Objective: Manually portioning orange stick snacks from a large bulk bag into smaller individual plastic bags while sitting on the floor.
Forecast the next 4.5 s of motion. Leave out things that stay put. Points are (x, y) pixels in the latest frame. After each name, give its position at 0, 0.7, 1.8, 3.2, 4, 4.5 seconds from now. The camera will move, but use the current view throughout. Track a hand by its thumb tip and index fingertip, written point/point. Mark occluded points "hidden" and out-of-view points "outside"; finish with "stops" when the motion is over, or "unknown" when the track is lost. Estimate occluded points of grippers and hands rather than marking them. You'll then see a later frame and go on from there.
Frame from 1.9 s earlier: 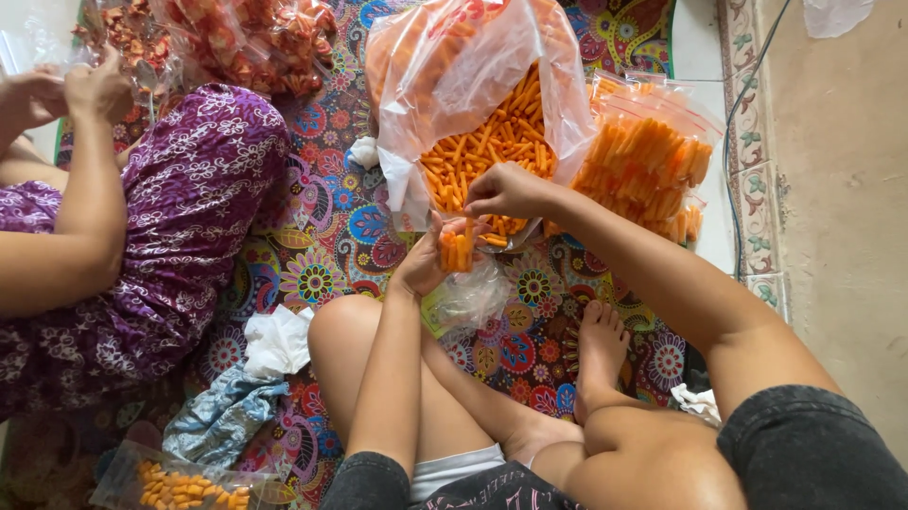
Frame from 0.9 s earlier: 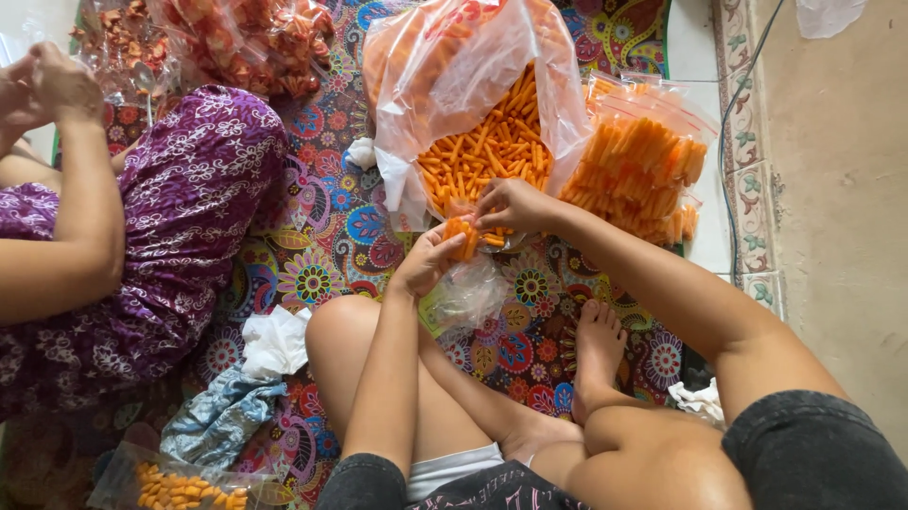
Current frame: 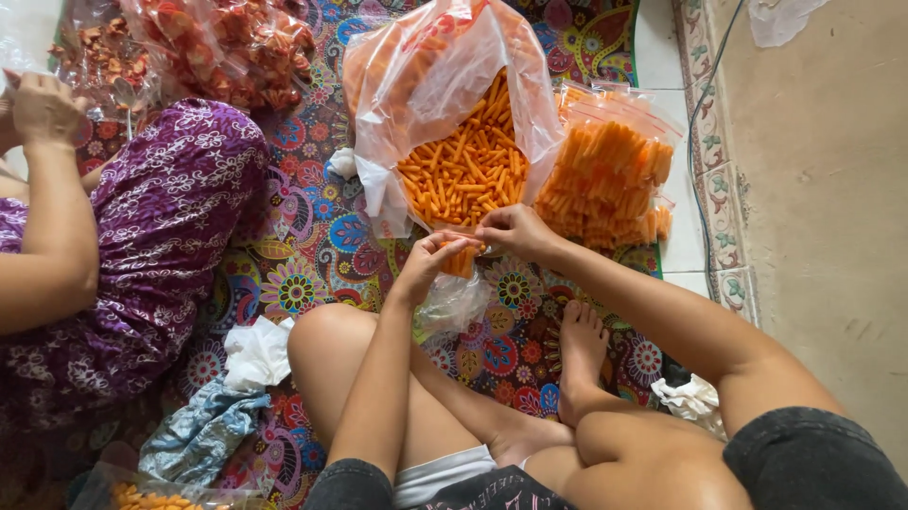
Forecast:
small clear zip bag of orange sticks: (460, 256) (464, 258) (478, 265) (629, 260) (646, 205) (655, 213)
left hand: (471, 239)/(474, 237) (475, 245)/(475, 243) (472, 248)/(473, 255) (488, 244)/(494, 245) (443, 294)/(433, 285) (443, 282)/(450, 290)
right hand: (473, 239)/(473, 238) (472, 247)/(474, 245) (474, 257)/(486, 259) (626, 250)/(623, 251) (641, 183)/(666, 174) (660, 270)/(668, 286)

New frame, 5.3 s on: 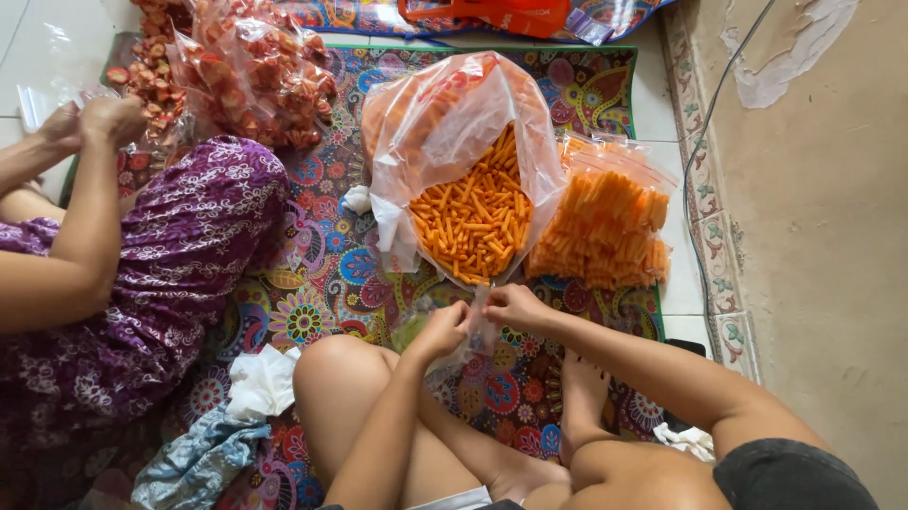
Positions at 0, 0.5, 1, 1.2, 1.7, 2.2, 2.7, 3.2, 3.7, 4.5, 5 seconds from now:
small clear zip bag: (478, 323) (476, 333) (483, 324) (487, 322) (487, 322) (496, 311) (493, 324) (488, 325) (485, 320) (470, 325) (452, 289)
left hand: (471, 322)/(469, 324) (491, 311)/(491, 313) (471, 304)/(474, 295) (481, 299)/(481, 282) (491, 310)/(488, 309) (493, 294)/(490, 303) (495, 309)/(499, 316) (483, 314)/(486, 326) (489, 302)/(483, 295) (480, 308)/(496, 310) (451, 273)/(467, 255)
right hand: (481, 316)/(485, 318) (485, 337)/(487, 336) (471, 324)/(480, 303) (479, 300)/(482, 296) (491, 305)/(493, 308) (510, 292)/(509, 292) (492, 315)/(495, 314) (500, 308)/(492, 316) (487, 331)/(497, 325) (479, 331)/(483, 325) (498, 230)/(495, 225)

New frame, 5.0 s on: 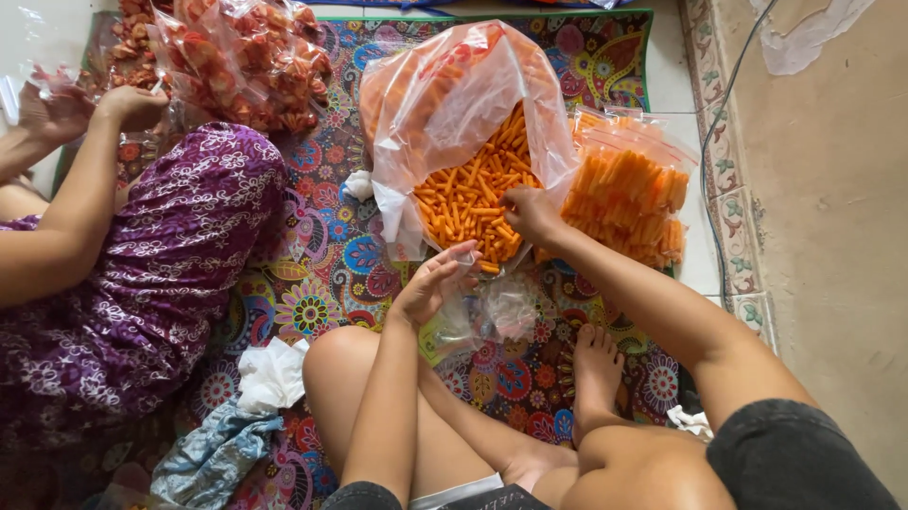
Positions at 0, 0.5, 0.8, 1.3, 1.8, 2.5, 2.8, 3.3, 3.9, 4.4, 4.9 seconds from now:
small clear zip bag: (458, 279) (451, 270) (465, 280) (473, 282) (470, 290) (467, 300) (461, 315) (478, 298) (473, 291) (480, 294) (481, 278)
orange snack stick: hidden hidden (482, 235) (467, 285) (463, 295) (461, 318) (462, 332) (482, 312) (471, 297) (481, 301) (482, 287)
left hand: (457, 263)/(473, 242) (428, 239)/(464, 236) (456, 248)/(490, 255) (461, 243)/(497, 254) (477, 265)/(486, 257) (483, 272)/(478, 263) (451, 331)/(457, 285) (486, 295)/(484, 275) (480, 283)/(467, 265) (485, 285)/(480, 279) (477, 273)/(461, 266)
right hand: (504, 213)/(501, 207) (487, 215)/(490, 208) (485, 239)/(480, 224) (475, 252)/(478, 268) (498, 240)/(501, 238) (501, 195)/(501, 187) (510, 214)/(501, 204) (517, 222)/(508, 217) (486, 244)/(482, 243) (491, 236)/(485, 225) (500, 269)/(504, 270)

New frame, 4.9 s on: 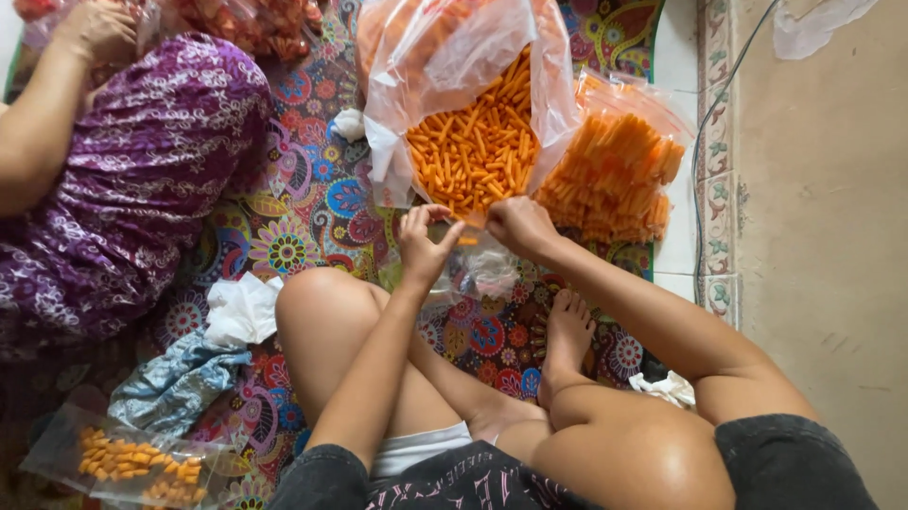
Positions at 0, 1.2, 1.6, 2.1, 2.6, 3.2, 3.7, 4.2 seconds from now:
small clear zip bag: (467, 232) (474, 251) (470, 256) (454, 261) (449, 232) (423, 207) (434, 220) (427, 219)
orange snack stick: (467, 241) hidden hidden (451, 272) (444, 245) (423, 216) (432, 225) (430, 221)
left hand: (464, 225)/(448, 216) (467, 240)/(466, 247) (481, 247)/(476, 250) (480, 238)/(486, 246) (443, 203)/(476, 207) (392, 175)/(429, 167) (405, 190)/(428, 176) (390, 192)/(414, 176)
right hand: (487, 226)/(491, 228) (487, 229)/(485, 232) (464, 252)/(475, 247) (470, 270)/(467, 259) (459, 209)/(450, 191) (459, 190)/(462, 187) (429, 243)/(438, 218) (426, 244)/(436, 222)

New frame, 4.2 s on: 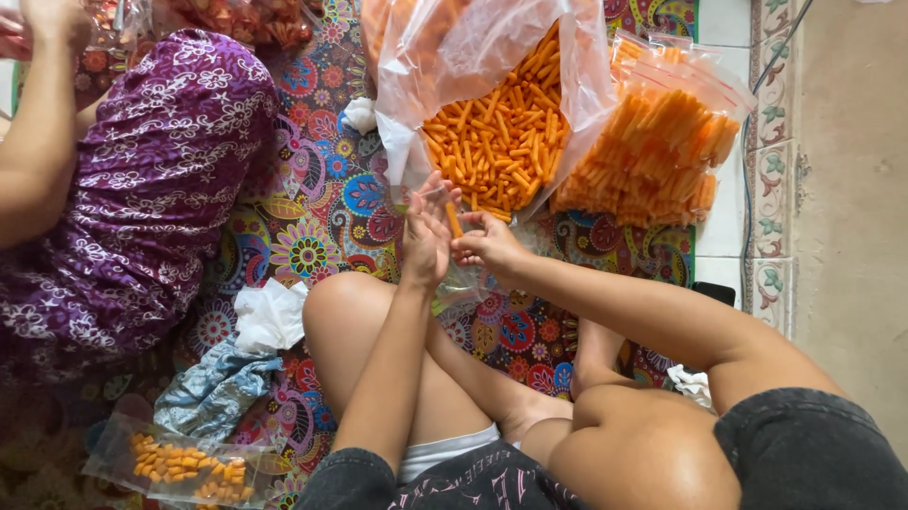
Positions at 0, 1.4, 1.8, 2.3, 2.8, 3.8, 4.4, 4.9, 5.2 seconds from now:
small clear zip bag: (451, 218) (453, 235) (454, 239) (455, 246) (454, 230) (454, 234) (452, 233) (453, 229) (459, 234)
orange snack stick: (454, 221) (450, 245) (446, 249) (450, 255) (448, 240) hidden hidden hidden hidden
orange snack stick: hidden (448, 221) (453, 249) (457, 255) (456, 242) hidden hidden hidden hidden
orange snack stick: hidden hidden hidden hidden (481, 159) (460, 242) (458, 243) (457, 240) hidden
orange snack stick: hidden hidden hidden hidden hidden hidden hidden (469, 166) (453, 217)
left hand: (410, 196)/(435, 173) (439, 196)/(472, 203) (441, 196)/(465, 223) (470, 213)/(484, 224) (434, 190)/(474, 202) (433, 189)/(474, 195) (432, 192)/(475, 198) (430, 190)/(474, 193) (444, 191)/(481, 198)
right hand: (452, 245)/(460, 218) (452, 211)/(451, 203) (451, 180)/(456, 228) (474, 174)/(465, 155) (485, 161)/(482, 160) (452, 188)/(457, 214) (474, 200)/(466, 168) (481, 164)/(480, 158) (460, 206)/(458, 198)

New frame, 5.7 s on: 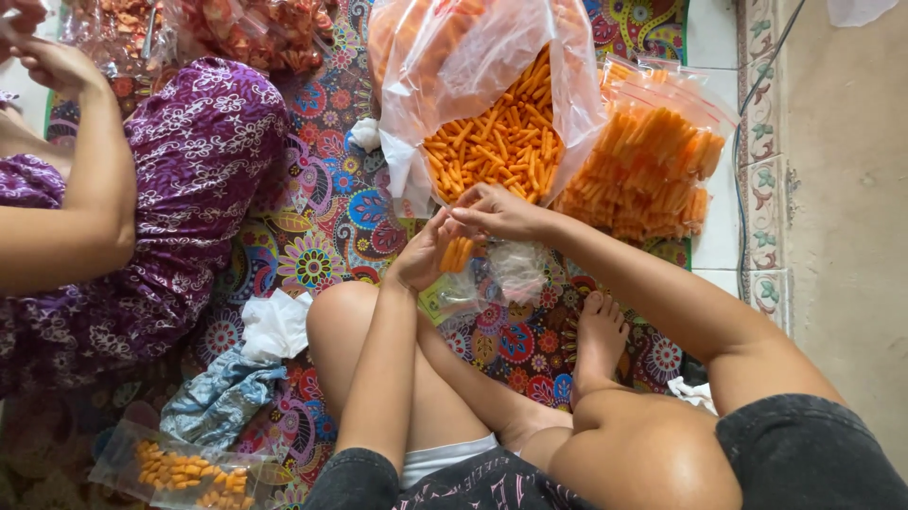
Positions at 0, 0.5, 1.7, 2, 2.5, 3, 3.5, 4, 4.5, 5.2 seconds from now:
orange snack stick: hidden hidden hidden hidden hidden (508, 171) (473, 210) (470, 222) (456, 232) hidden
left hand: (440, 201)/(476, 210) (429, 202)/(470, 199) (454, 205)/(485, 196) (446, 201)/(491, 201) (425, 196)/(473, 196) (445, 200)/(488, 203) (455, 201)/(499, 207) (457, 204)/(499, 207) (445, 199)/(493, 200) (413, 194)/(466, 190)
right hand: (456, 215)/(471, 240) (492, 171)/(481, 150) (460, 226)/(459, 213) (468, 202)/(477, 235) (512, 216)/(507, 196) (510, 172)/(509, 164) (478, 200)/(479, 192) (478, 209)/(478, 203) (460, 205)/(463, 218) (499, 231)/(504, 229)

